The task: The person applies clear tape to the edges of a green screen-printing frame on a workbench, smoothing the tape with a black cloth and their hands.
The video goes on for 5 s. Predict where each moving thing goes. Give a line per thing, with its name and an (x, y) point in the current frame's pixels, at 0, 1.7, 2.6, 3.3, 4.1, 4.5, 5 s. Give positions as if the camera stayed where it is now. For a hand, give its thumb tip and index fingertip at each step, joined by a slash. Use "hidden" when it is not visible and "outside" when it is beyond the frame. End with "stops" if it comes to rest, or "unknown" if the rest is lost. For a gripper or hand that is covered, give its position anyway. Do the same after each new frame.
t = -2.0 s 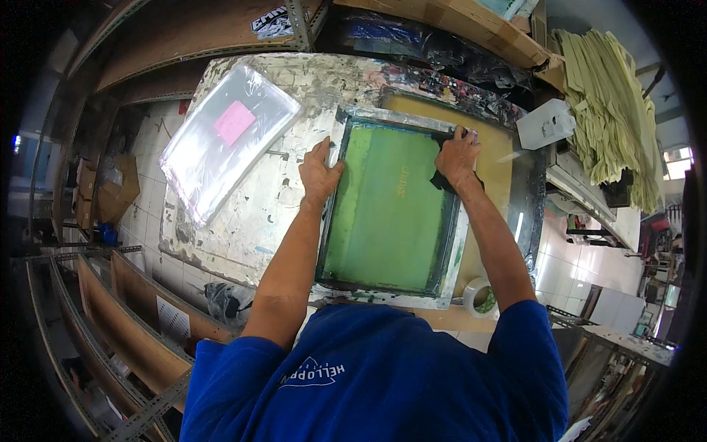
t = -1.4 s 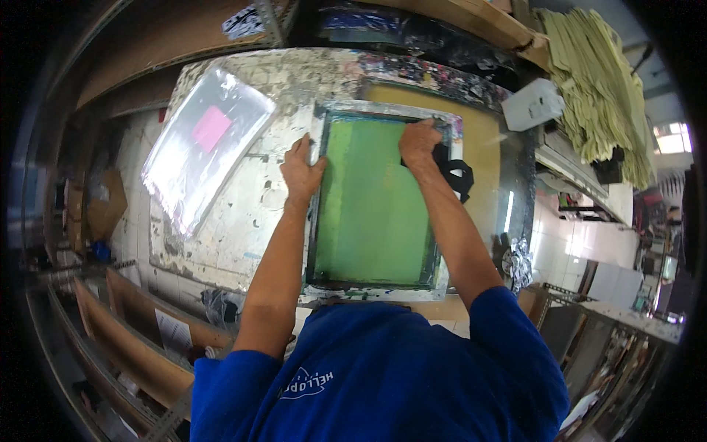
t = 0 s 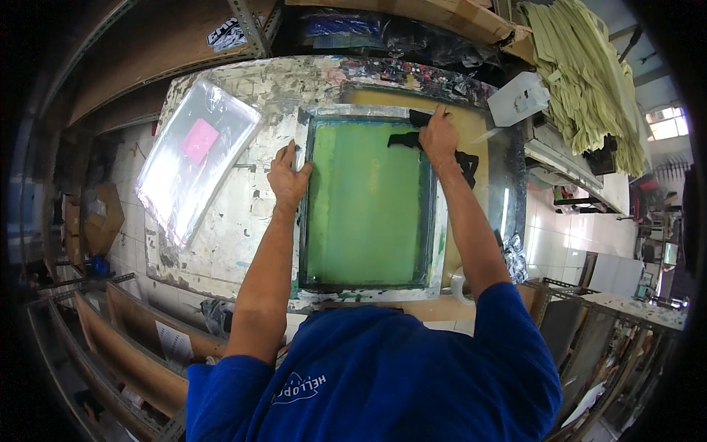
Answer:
black cloth: (435, 146) (429, 124) (431, 122) (455, 145) (438, 146) (368, 137) (437, 150)
right hand: (424, 131)/(440, 116) (426, 124)/(442, 104) (430, 118)/(442, 102) (447, 116)/(448, 109) (408, 139)/(414, 124) (328, 145)/(322, 129) (407, 139)/(412, 131)

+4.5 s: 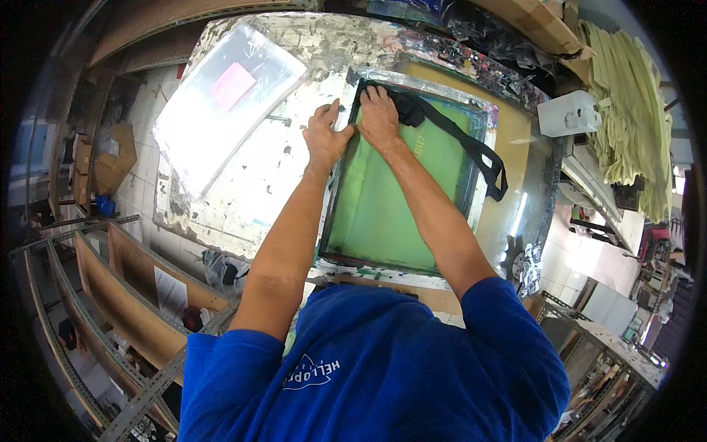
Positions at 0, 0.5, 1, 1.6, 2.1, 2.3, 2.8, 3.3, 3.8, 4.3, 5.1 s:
green screen-printing frame: (402, 177) (402, 177) (402, 177) (402, 177) (404, 157) (406, 151) (406, 152) (407, 153) (407, 152) (417, 155) (407, 154)
black cloth: (414, 113) (480, 141) (475, 212) (517, 193) stops
roll of clear tape: (485, 285) (485, 285) (485, 285) (485, 285) (485, 285) (485, 285) (480, 283) (487, 282) (481, 286) (516, 298) (509, 290)
left hand: (354, 127)/(338, 101) (351, 128)/(335, 101) (328, 143)/(312, 117) (322, 257)/(302, 230) (319, 230)/(292, 203) (324, 227)/(299, 200) (322, 228)/(299, 201) (320, 229)/(300, 202) (352, 241)/(349, 217) (354, 247)/(348, 217) (349, 247)/(348, 222)
right hand: (371, 112)/(368, 94) (452, 123)/(459, 117) (486, 199)/(490, 194) (494, 214)/(517, 205) (457, 219)/(469, 218) (457, 216)/(470, 214) (468, 284)/(483, 273) (474, 297)/(483, 284) (477, 294)/(483, 283) (514, 306)/(520, 285) (508, 294)/(511, 280)

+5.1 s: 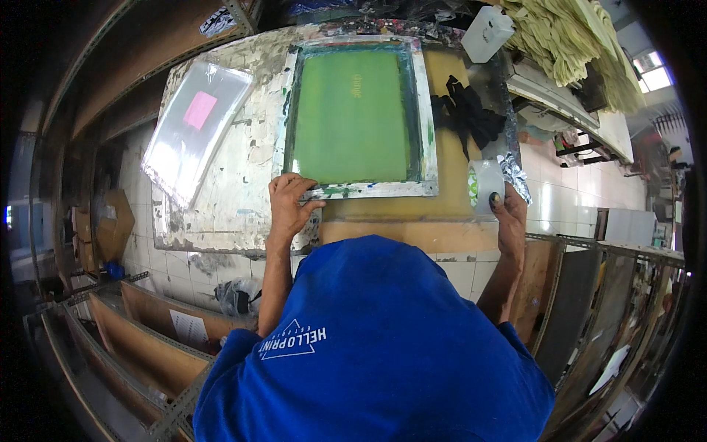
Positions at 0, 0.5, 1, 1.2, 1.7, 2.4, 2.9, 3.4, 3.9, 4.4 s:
roll of clear tape: (486, 186) (446, 190) (365, 218) (351, 219) (345, 207) (438, 198) (448, 193) (470, 193) (526, 292) (496, 169)
strip of clear tape: hidden hidden hidden hidden (317, 207) (350, 198) (352, 199) (310, 212) (262, 403) (240, 409)
left hand: (324, 205)/(315, 182) (254, 194)/(241, 182) (337, 212)/(340, 206) (340, 221)/(338, 219) (312, 205)/(309, 207) (282, 194)/(277, 202) (272, 198)/(267, 206) (158, 217)/(160, 217) (81, 334)/(79, 328) (82, 332)/(84, 325)
right hand: (490, 195)/(487, 182) (453, 198)/(450, 189) (376, 231)/(375, 214) (363, 235)/(361, 215) (370, 225)/(358, 193) (442, 205)/(448, 182) (439, 193)/(443, 182) (473, 212)/(479, 198) (531, 361)/(534, 384) (491, 189)/(511, 192)

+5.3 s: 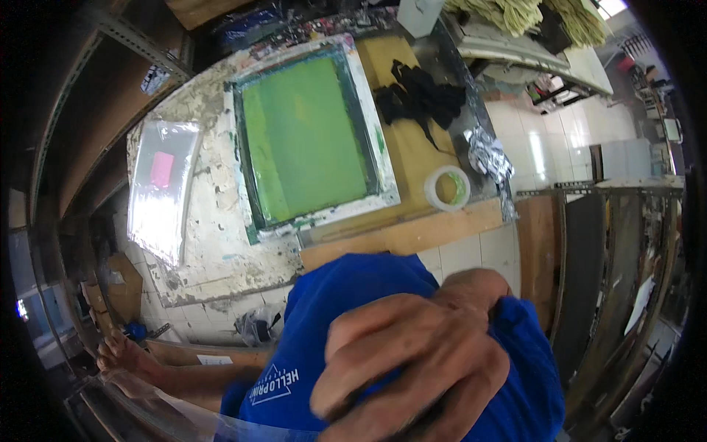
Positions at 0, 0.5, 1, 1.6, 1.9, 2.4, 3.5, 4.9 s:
black cloth: (420, 97) (420, 97) (420, 97) (420, 97) (420, 97) (420, 97) (420, 97) (307, 180)
strip of clear tape: (221, 425) (310, 222) (325, 206) (325, 206) (325, 207) (326, 207) (327, 210) hidden
left hand: (106, 371)/(108, 362) (232, 237)/(232, 241) (258, 218)/(256, 227) (267, 219)/(261, 225) (267, 220)/(261, 225) (266, 222)/(264, 221) (270, 218)/(252, 216) (302, 233)/(249, 214)
right hand: outside/(371, 430) (385, 190)/(386, 188) (393, 181)/(398, 179) (378, 182)/(388, 180) (377, 185)/(387, 181) (379, 184)/(382, 182) (384, 140)/(395, 120) (302, 195)/(295, 196)

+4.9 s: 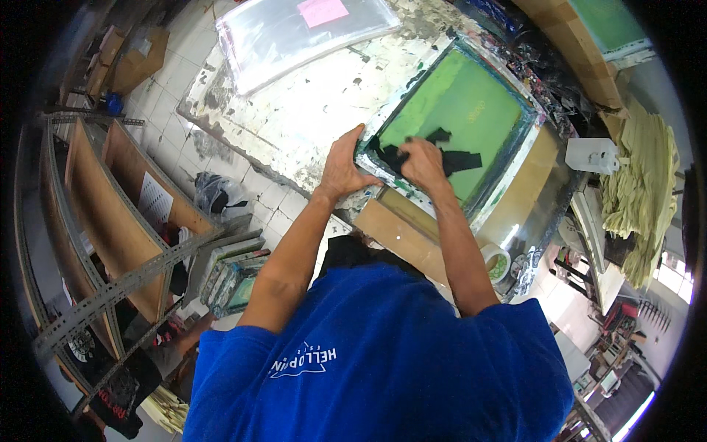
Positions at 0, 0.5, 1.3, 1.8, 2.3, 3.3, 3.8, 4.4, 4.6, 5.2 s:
black cloth: (426, 157) (418, 148) (453, 174) (412, 144) (455, 184) (381, 140) (400, 156) (476, 153) (512, 130) (446, 176)
right hand: (409, 160)/(402, 153) (396, 152)/(396, 144) (445, 182)/(438, 172) (388, 151)/(396, 137) (464, 198)/(468, 179) (391, 149)/(389, 138) (422, 176)/(418, 158) (485, 169)/(491, 153) (511, 145)/(527, 130) (448, 199)/(443, 190)

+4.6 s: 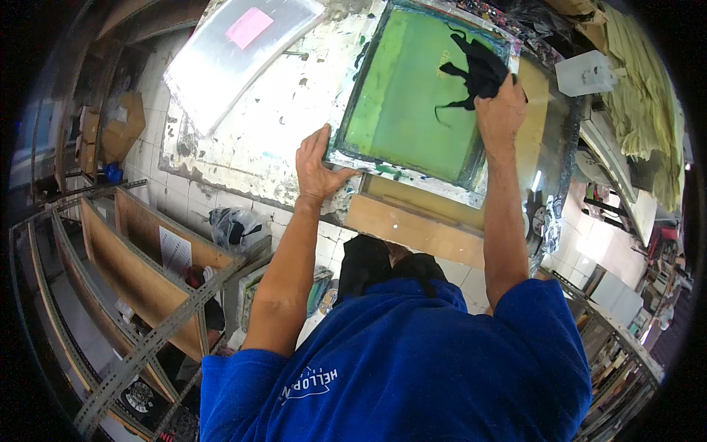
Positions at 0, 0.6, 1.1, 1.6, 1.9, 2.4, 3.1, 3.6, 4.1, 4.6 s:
black cloth: (481, 72) (432, 145) (456, 153) (438, 147) (382, 132) (403, 131) (379, 109) (408, 135) (452, 153) (461, 123)
right hand: (486, 89)/(497, 66) (442, 170)/(434, 162) (458, 190)/(461, 179) (436, 175)/(439, 172) (374, 155)/(380, 157) (388, 154)/(383, 153) (362, 110)/(360, 104) (409, 154)/(412, 141) (460, 169)/(459, 146) (470, 128)/(472, 109)

